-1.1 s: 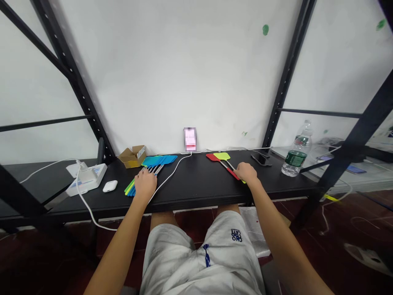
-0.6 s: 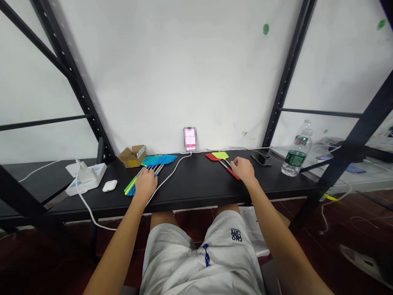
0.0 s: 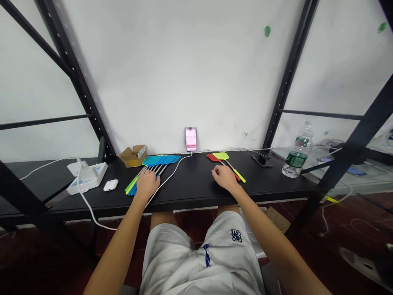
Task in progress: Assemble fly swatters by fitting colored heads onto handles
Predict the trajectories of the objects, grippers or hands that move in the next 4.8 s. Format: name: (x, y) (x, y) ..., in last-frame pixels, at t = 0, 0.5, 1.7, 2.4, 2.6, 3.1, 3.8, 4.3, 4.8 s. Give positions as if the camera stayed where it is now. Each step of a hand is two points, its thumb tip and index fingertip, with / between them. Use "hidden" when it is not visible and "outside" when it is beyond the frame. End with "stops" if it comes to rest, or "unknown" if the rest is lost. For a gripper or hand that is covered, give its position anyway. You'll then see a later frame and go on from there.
blue fly swatter head: (171, 159) (173, 157) (228, 155) (242, 153) (237, 152) (217, 158) (210, 164) stops
metal fly swatter rod: (161, 170) (162, 169) (201, 171) (213, 169) (210, 173) (193, 191) (187, 184) stops
left hand: (159, 177)/(154, 178) (158, 174)/(155, 179) (186, 178)/(184, 188) (183, 177)/(182, 178) (180, 178)/(179, 175) (202, 181)/(201, 180) (197, 177)/(191, 187) stops
right hand: (214, 170)/(216, 174) (214, 169)/(215, 174) (219, 156)/(209, 160) (229, 154)/(227, 159) (226, 155)/(224, 160) (208, 163)/(204, 171) (202, 170)/(203, 177) stops

